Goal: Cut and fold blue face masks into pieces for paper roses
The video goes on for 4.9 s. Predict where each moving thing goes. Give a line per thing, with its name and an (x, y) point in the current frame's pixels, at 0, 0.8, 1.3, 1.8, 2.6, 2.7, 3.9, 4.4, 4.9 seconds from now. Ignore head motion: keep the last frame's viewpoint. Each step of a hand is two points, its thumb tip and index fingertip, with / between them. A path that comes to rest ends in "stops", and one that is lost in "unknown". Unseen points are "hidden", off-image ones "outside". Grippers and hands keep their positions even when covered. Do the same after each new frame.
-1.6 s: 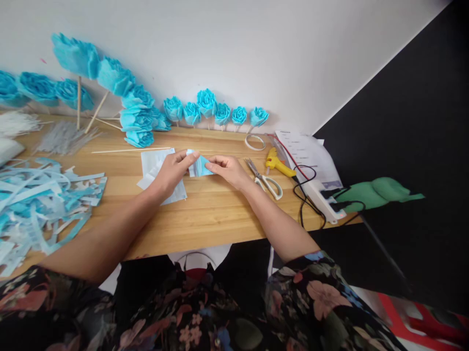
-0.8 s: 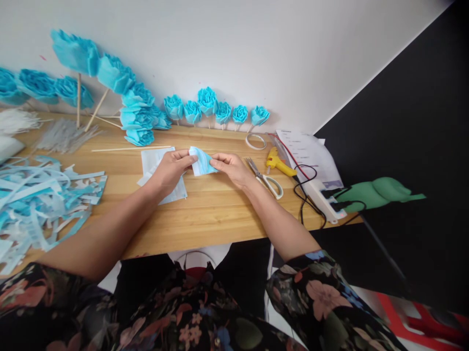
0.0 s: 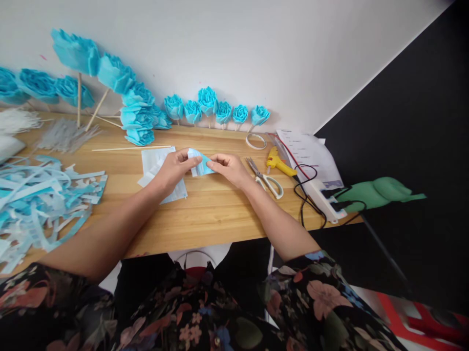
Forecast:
left hand: (205, 158)/(200, 162) (200, 159)/(205, 158) (203, 155)/(197, 159) (206, 157)/(198, 160) (202, 156)/(196, 159) (200, 156)/(195, 158) (196, 153)/(195, 153) (198, 153)/(193, 140) (204, 161)/(196, 136)
right hand: (205, 164)/(205, 166) (210, 158)/(207, 163) (213, 156)/(208, 162) (209, 159)/(210, 161) (211, 155)/(210, 158) (214, 152)/(212, 159) (213, 157)/(209, 152) (212, 162)/(204, 162) (206, 161)/(206, 165)

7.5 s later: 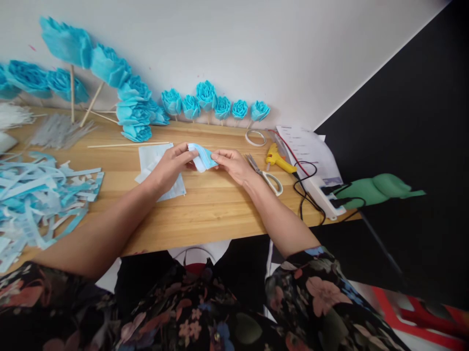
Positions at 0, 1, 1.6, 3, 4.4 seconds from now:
left hand: (200, 152)/(202, 155) (205, 158)/(201, 161) (206, 159)/(205, 160) (199, 150)/(193, 153) (205, 174)/(214, 173)
right hand: (210, 155)/(211, 163) (208, 155)/(209, 160) (210, 152)/(211, 159) (205, 158)/(201, 151) (216, 161)/(211, 146)

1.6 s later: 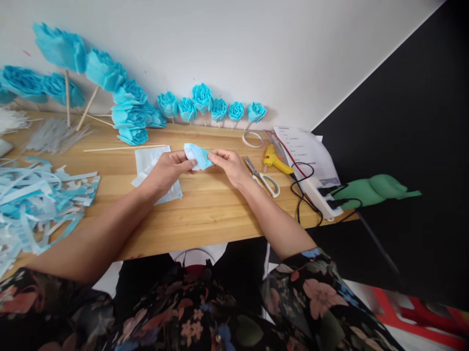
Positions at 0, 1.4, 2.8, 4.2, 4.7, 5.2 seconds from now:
folded blue face mask piece: (198, 157) (194, 160) (206, 165) (205, 172) stops
pale blue face mask piece: (144, 177) (144, 177) (144, 177) (150, 165) (176, 162) (196, 140)
left hand: (201, 162)/(201, 163) (195, 153)/(189, 156) (202, 176)/(211, 176) (163, 135)/(170, 139) (191, 159)/(190, 150) (185, 151)/(184, 152)
right hand: (206, 155)/(207, 162) (201, 161)/(197, 154) (213, 164)/(208, 149) (168, 164)/(171, 166) (190, 142)/(193, 131) (207, 129)/(207, 128)

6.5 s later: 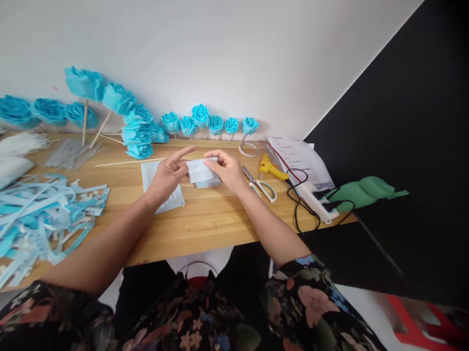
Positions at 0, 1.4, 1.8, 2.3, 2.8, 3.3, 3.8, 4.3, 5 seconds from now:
pale blue face mask piece: (201, 171) (202, 170) (198, 167) (197, 162) (197, 163) (199, 166) (201, 166) (199, 166) (195, 163)
left hand: (194, 163)/(194, 147) (199, 169)/(199, 169) (195, 162)/(192, 162) (193, 161)/(191, 162) (188, 161)/(190, 161) (192, 164)/(196, 166) (191, 164)/(197, 165) (189, 163)/(192, 164) (191, 160)/(187, 163)
right hand: (204, 162)/(202, 157) (200, 171)/(193, 152) (205, 167)/(200, 146) (204, 166)/(198, 154) (205, 166)/(199, 159) (198, 172)/(199, 172) (199, 170)/(198, 168) (199, 171)/(199, 168) (202, 163)/(207, 170)

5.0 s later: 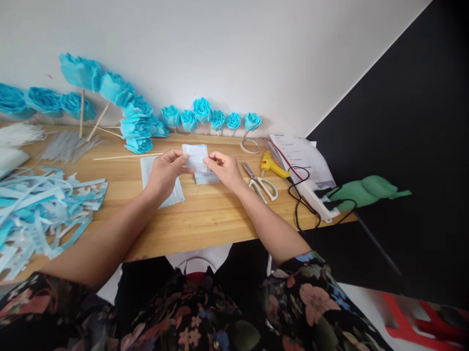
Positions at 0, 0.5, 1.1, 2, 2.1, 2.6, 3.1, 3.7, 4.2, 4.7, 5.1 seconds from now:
pale blue face mask piece: (196, 158) (196, 158) (201, 162) (202, 163) (202, 163) (202, 163) (206, 163) (206, 165) (205, 163) (206, 163) (201, 164)
left hand: (191, 156)/(188, 158) (192, 155)/(189, 157) (199, 159)/(195, 155) (196, 162)/(195, 169) (197, 162)/(195, 170) (200, 163)/(194, 168) (203, 165)/(198, 168) (204, 166)/(196, 171) (202, 166)/(196, 170) stops
right hand: (203, 159)/(208, 166) (203, 159)/(207, 165) (203, 158)/(208, 165) (204, 157)/(214, 166) (204, 156)/(214, 166) (204, 157)/(208, 163) (205, 158)/(207, 165) (204, 158)/(210, 167) (202, 163)/(201, 161) stops

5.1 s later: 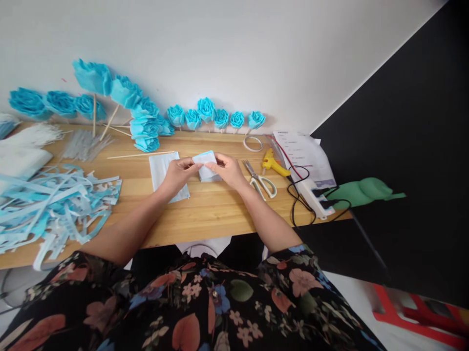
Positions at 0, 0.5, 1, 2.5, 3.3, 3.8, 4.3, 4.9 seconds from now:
pale blue face mask piece: (205, 164) (198, 159) (203, 162) (204, 166) (209, 162) (202, 162) (196, 162) (190, 156)
left hand: (205, 165)/(200, 170) (198, 158)/(197, 161) (203, 160)/(200, 164) (208, 168)/(204, 170) (203, 160)/(201, 164) (199, 159)/(195, 165) (203, 162)/(198, 159) (196, 155)/(193, 155)
right hand: (206, 165)/(204, 161) (207, 161)/(211, 165) (206, 163)/(211, 167) (204, 164)/(209, 167) (210, 157)/(214, 163) (204, 163)/(213, 168) (203, 165)/(208, 169) (255, 183)/(256, 182)

